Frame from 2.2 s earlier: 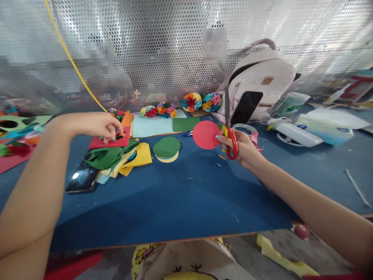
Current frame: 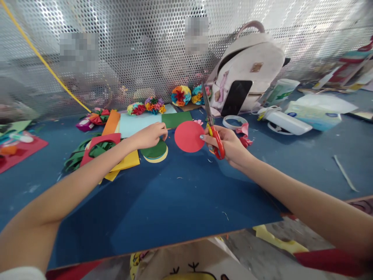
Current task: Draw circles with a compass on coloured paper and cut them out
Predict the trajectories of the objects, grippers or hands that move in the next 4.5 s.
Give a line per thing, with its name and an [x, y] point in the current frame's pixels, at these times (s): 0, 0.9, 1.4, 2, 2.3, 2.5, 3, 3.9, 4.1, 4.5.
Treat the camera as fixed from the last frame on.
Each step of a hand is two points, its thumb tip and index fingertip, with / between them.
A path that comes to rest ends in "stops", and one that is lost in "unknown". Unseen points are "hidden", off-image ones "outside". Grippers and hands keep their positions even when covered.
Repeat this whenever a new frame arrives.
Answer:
red and yellow scissors: [213, 131] [179, 135] [212, 148] stops
red paper circle: [190, 136] [145, 142] [152, 145] [153, 149] [153, 149] [155, 152] stops
left hand: [155, 137]/[164, 142] [148, 140]/[149, 134] [151, 142]/[156, 136] [150, 136]/[153, 133] [155, 136]/[157, 138] [158, 138]/[160, 139] [156, 150]/[155, 143] [149, 139]/[152, 141] [150, 139]/[152, 141] [154, 134]/[155, 137]
right hand: [197, 138]/[206, 136] [166, 143]/[174, 141] [216, 146]/[207, 146] [168, 165]/[162, 171] [166, 183]/[156, 171] [167, 179]/[156, 167] stops

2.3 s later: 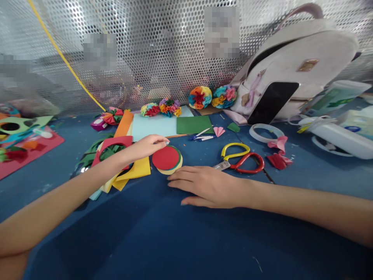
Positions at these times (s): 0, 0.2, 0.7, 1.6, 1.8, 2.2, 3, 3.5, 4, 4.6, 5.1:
left hand: [170, 144]/[171, 145] [172, 147]/[174, 147] [168, 160]/[168, 150] [162, 146]/[165, 148] [163, 146]/[164, 148] [167, 140]/[169, 143] [190, 137]/[191, 141] [170, 141]/[171, 141] [173, 140]/[174, 140] [168, 160]/[168, 148] [170, 161]/[169, 150]
right hand: [180, 206]/[168, 187] [181, 200]/[169, 181] [182, 198]/[168, 182] stops

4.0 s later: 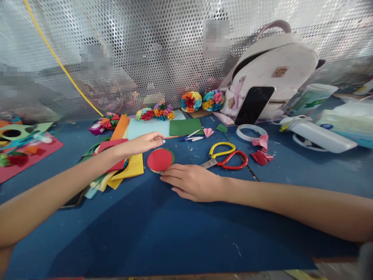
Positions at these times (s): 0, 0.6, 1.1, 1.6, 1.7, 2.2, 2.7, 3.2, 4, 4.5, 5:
red paper circle: [160, 160] [160, 161] [160, 159] [157, 155] [154, 158] [163, 182] [163, 181] [173, 201] [174, 199] [172, 198] [166, 183]
stack of multicoloured paper circles: [161, 161] [161, 161] [161, 160] [158, 153] [155, 155] [162, 182] [162, 179] [171, 201] [173, 199] [171, 199] [162, 188]
left hand: [164, 141]/[166, 141] [160, 159]/[161, 149] [161, 160]/[161, 150] [160, 156]/[158, 151] [159, 161]/[157, 155] [162, 181]/[160, 184] [164, 187]/[164, 181] [175, 241]/[172, 157] [178, 230]/[174, 156] [176, 237]/[173, 155] [176, 218]/[169, 152]
right hand: [171, 190]/[161, 180] [171, 191]/[160, 180] [171, 191]/[160, 182] [182, 158]/[176, 151] [180, 158]/[177, 145] [170, 181]/[171, 179] [172, 174]/[167, 179] [177, 182]/[172, 191] [178, 180]/[172, 189] [177, 181]/[168, 187] [174, 181]/[160, 170]

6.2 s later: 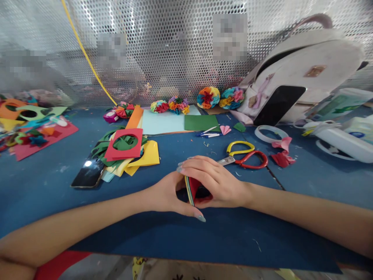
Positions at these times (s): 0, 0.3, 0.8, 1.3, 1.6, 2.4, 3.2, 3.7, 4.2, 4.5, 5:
red paper circle: [194, 187] [193, 182] [195, 181] [189, 154] stops
stack of multicoloured paper circles: [189, 189] [187, 184] [189, 184] [188, 155] [189, 152] stops
lilac paper sheet: hidden hidden hidden hidden hidden [135, 112] [135, 112] [137, 114] [137, 112] [137, 112] [141, 118]
stack of light blue, green and orange sheets: [163, 121] [163, 121] [163, 121] [163, 121] [163, 121] [153, 112] [155, 117] [155, 117] stops
left hand: [206, 230]/[208, 182] [205, 212]/[206, 182] [209, 219]/[206, 193] [159, 141]/[162, 135] [142, 142]/[140, 149] [141, 128]/[145, 128] [145, 130]/[144, 125] [144, 126]/[140, 108] [145, 126]/[134, 104] [145, 125]/[133, 103] [134, 119]/[130, 108]
right hand: [188, 206]/[178, 171] [188, 212]/[175, 166] [189, 176]/[181, 174] [185, 144]/[182, 142] [179, 142]/[178, 141] [162, 119]/[164, 121] [153, 133]/[159, 125] [154, 130]/[160, 124] [155, 129]/[159, 125] [155, 129]/[159, 125] [162, 125]/[158, 124]

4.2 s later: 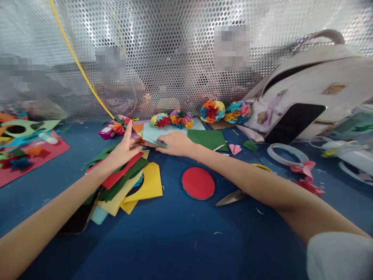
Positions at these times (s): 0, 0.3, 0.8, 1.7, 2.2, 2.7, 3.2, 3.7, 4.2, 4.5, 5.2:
lilac paper sheet: [136, 139] [137, 139] [141, 141] [148, 136] [151, 126] [130, 95] [147, 113] hidden [233, 221] [231, 222] [202, 220]
stack of light blue, green and orange sheets: [156, 134] [156, 133] [157, 132] [155, 127] [157, 126] [158, 128] [166, 139] stops
left hand: [145, 147]/[133, 122] [145, 146]/[131, 121] [133, 138]/[129, 125] [133, 123]/[133, 122] [141, 114]/[141, 114] [116, 88]/[113, 83] [120, 79]/[120, 56] unknown
right hand: [157, 149]/[161, 143] [156, 150]/[161, 143] [164, 144]/[160, 142] [167, 138]/[165, 138] [165, 138]/[165, 137] [165, 139]/[162, 136] [151, 155]/[139, 126] [207, 163]/[198, 154] [231, 183]/[221, 173] [241, 182]/[224, 174] [232, 202]/[204, 196]

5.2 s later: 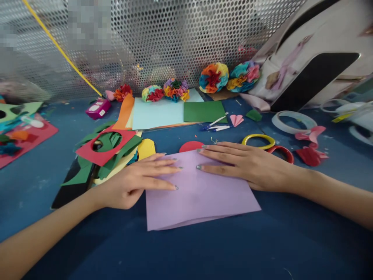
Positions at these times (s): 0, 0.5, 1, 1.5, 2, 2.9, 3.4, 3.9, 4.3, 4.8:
left hand: [150, 178]/[185, 185] [171, 194]/[188, 176] [172, 192]/[187, 175] [173, 226]/[188, 183] [173, 227]/[188, 183] [173, 225]/[192, 190] [176, 236]/[200, 212] [177, 235]/[200, 213] [176, 237]/[199, 214] [175, 239]/[199, 215]
right hand: [229, 172]/[199, 167] [235, 171]/[204, 170] [220, 217]/[194, 202] [220, 226]/[192, 207] [221, 230]/[192, 209] [222, 233]/[193, 209] [219, 213]/[194, 187] [215, 187]/[193, 163] [205, 179]/[184, 158] [189, 176]/[173, 159]

